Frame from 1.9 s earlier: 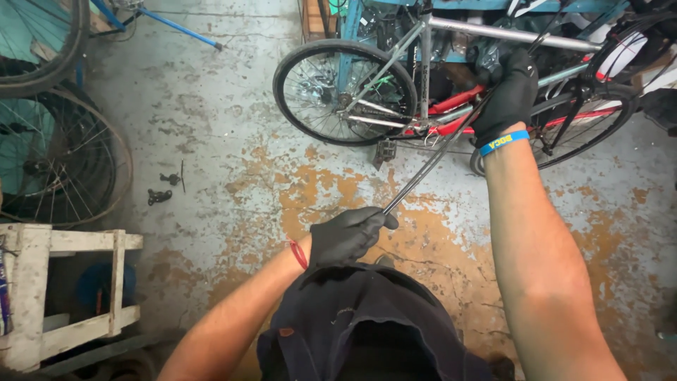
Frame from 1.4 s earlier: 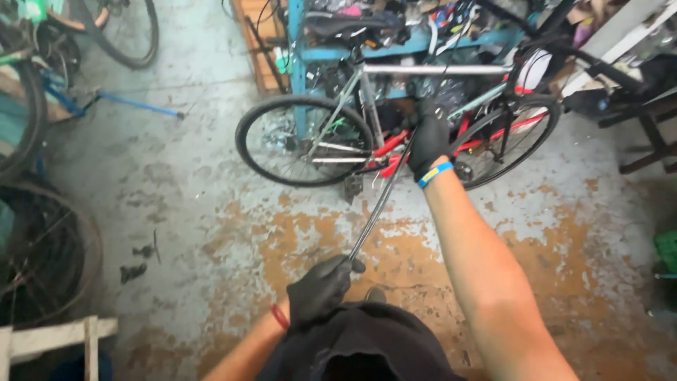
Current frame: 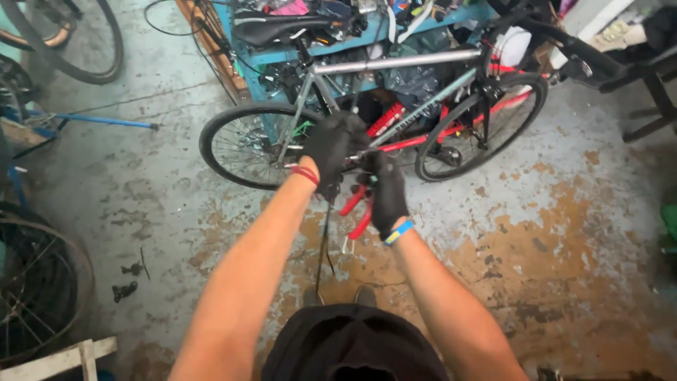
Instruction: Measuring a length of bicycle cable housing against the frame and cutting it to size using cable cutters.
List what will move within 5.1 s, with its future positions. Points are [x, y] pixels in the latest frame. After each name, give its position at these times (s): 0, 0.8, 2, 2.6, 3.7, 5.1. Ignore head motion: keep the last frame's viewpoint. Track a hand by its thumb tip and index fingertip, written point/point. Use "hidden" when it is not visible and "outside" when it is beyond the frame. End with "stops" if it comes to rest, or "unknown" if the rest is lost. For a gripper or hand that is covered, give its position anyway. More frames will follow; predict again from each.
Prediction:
red-handled cable cutters: [361, 204] [329, 263] [332, 124] [326, 118] [323, 122] [319, 111]
black cable housing: [327, 217] [285, 180] [311, 85] [306, 84] [298, 81] [292, 69]
left hand: [357, 118]/[362, 121] [318, 124]/[326, 131] [298, 105]/[311, 115] [298, 100]/[310, 115] [293, 91]/[305, 112] [290, 81]/[300, 107]
right hand: [373, 148]/[364, 155] [321, 267]/[316, 275] [334, 138]/[322, 116] [336, 130]/[313, 97] [321, 131]/[305, 109] [302, 129]/[291, 106]

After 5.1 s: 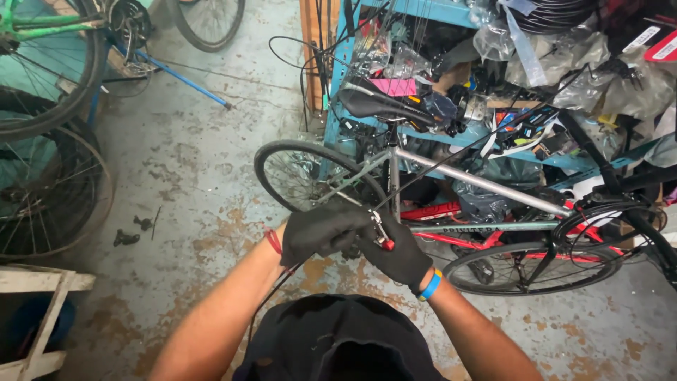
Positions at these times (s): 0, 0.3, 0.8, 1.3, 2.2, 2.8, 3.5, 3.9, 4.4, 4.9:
red-handled cable cutters: [383, 236] [385, 235] [378, 227] [374, 219] [404, 254] [401, 248] [240, 210] [245, 222] [289, 269] [298, 289]
black cable housing: [379, 205] [377, 201] [286, 250] [299, 228] [377, 266] [379, 239] [126, 220] [153, 253] [162, 217] [239, 251]
worn grey cable housing: hidden hidden hidden hidden hidden [380, 194] [253, 202] [288, 183] [219, 251] [252, 304]
left hand: [371, 217]/[367, 245] [373, 212]/[364, 241] [370, 212]/[363, 211] [354, 184]/[356, 203] [416, 181]/[420, 208] [374, 238]/[380, 238] [132, 227]/[146, 230] [169, 221]/[190, 220] [189, 206]/[177, 203] [261, 264]/[283, 244]
right hand: [357, 245]/[358, 217] [367, 252]/[367, 212] [356, 230]/[359, 209] [353, 218]/[355, 203] [376, 254]/[378, 250] [372, 248]/[368, 253] [220, 206]/[214, 204] [231, 210]/[220, 211] [267, 254]/[260, 260] [273, 298]/[274, 291]

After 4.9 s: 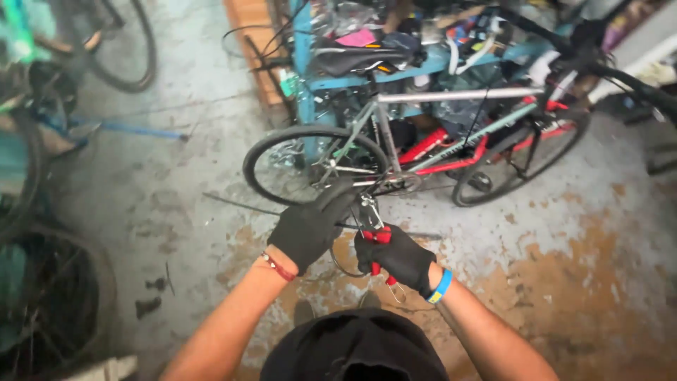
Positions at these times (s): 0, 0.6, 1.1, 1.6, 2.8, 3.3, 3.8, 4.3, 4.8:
red-handled cable cutters: [377, 234] [464, 296] [581, 342] outside outside outside outside outside outside
black cable housing: [317, 219] [400, 265] [565, 320] outside outside outside outside outside hidden
worn grey cable housing: [341, 267] [427, 270] [529, 357] outside outside hidden hidden hidden hidden
left hand: [342, 221]/[354, 195] [423, 284]/[434, 258] [578, 336]/[555, 334] outside outside outside outside outside outside
right hand: [360, 250]/[355, 247] [435, 294]/[442, 285] [560, 342]/[570, 333] outside outside outside outside outside outside

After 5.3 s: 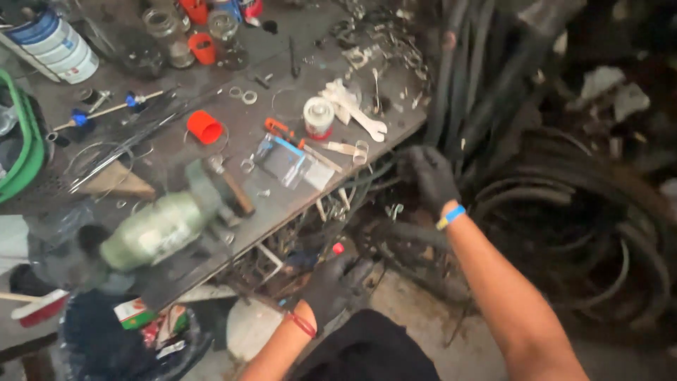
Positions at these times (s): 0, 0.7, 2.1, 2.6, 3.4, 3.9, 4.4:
red-handled cable cutters: [337, 252] [366, 171] outside outside outside outside outside
left hand: [370, 264]/[364, 277] [389, 176]/[388, 179] outside outside outside outside outside
right hand: [411, 151]/[406, 157] [432, 56]/[440, 49] outside outside outside outside outside

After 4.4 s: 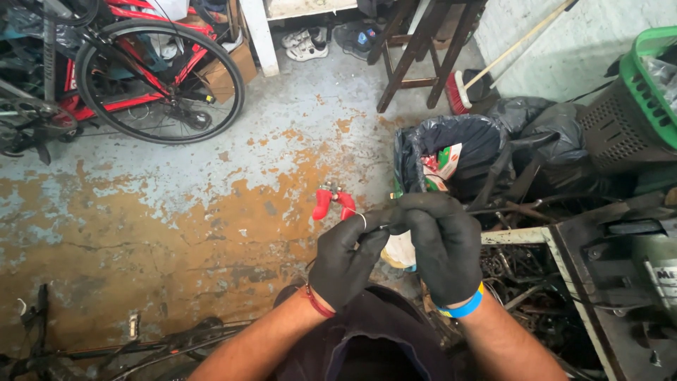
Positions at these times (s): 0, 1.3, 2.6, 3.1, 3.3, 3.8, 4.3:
red-handled cable cutters: [334, 202] [333, 195] [287, 198] [322, 155] [329, 144] [313, 168] [323, 185]
black cable housing: [362, 234] [346, 233] [385, 230] [370, 203] [368, 216] [368, 199] [366, 225]
thin dark metal pick: [471, 213] [477, 186] hidden hidden hidden hidden [482, 210]
left hand: [392, 227]/[395, 212] [380, 226]/[378, 216] [339, 199]/[339, 176] [377, 165]/[388, 145] [378, 162]/[386, 145] [376, 202]/[379, 188] [371, 226]/[376, 217]
right hand: [417, 209]/[399, 202] [444, 190]/[430, 201] [381, 213]/[379, 191] [350, 255]/[335, 241] [350, 254]/[335, 243] [470, 179]/[428, 173] [401, 208]/[395, 196]

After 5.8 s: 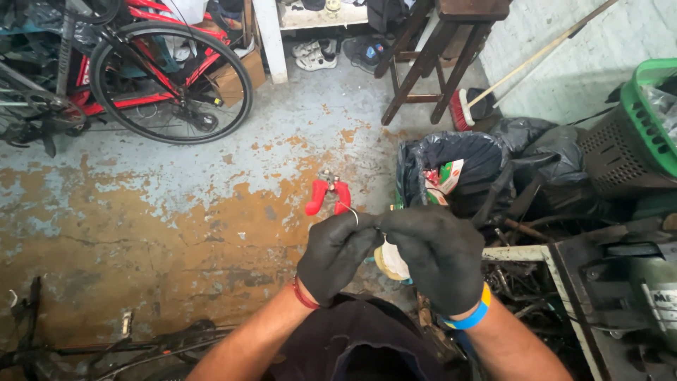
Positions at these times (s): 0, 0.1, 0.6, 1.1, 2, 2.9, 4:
red-handled cable cutters: [330, 194] [330, 193] [330, 196] [328, 193] [320, 186] [509, 298] outside
black cable housing: [372, 229] [370, 225] [375, 231] [373, 229] [360, 218] [519, 363] hidden
thin dark metal pick: hidden hidden hidden [473, 219] [509, 192] hidden hidden
left hand: [373, 230]/[381, 222] [372, 230]/[380, 223] [372, 228]/[380, 224] [373, 232]/[379, 223] [356, 219]/[367, 220] [523, 365]/[524, 371] outside
right hand: [396, 228]/[387, 213] [392, 232]/[385, 219] [408, 221]/[399, 210] [394, 216]/[381, 209] [517, 205]/[506, 199] outside outside

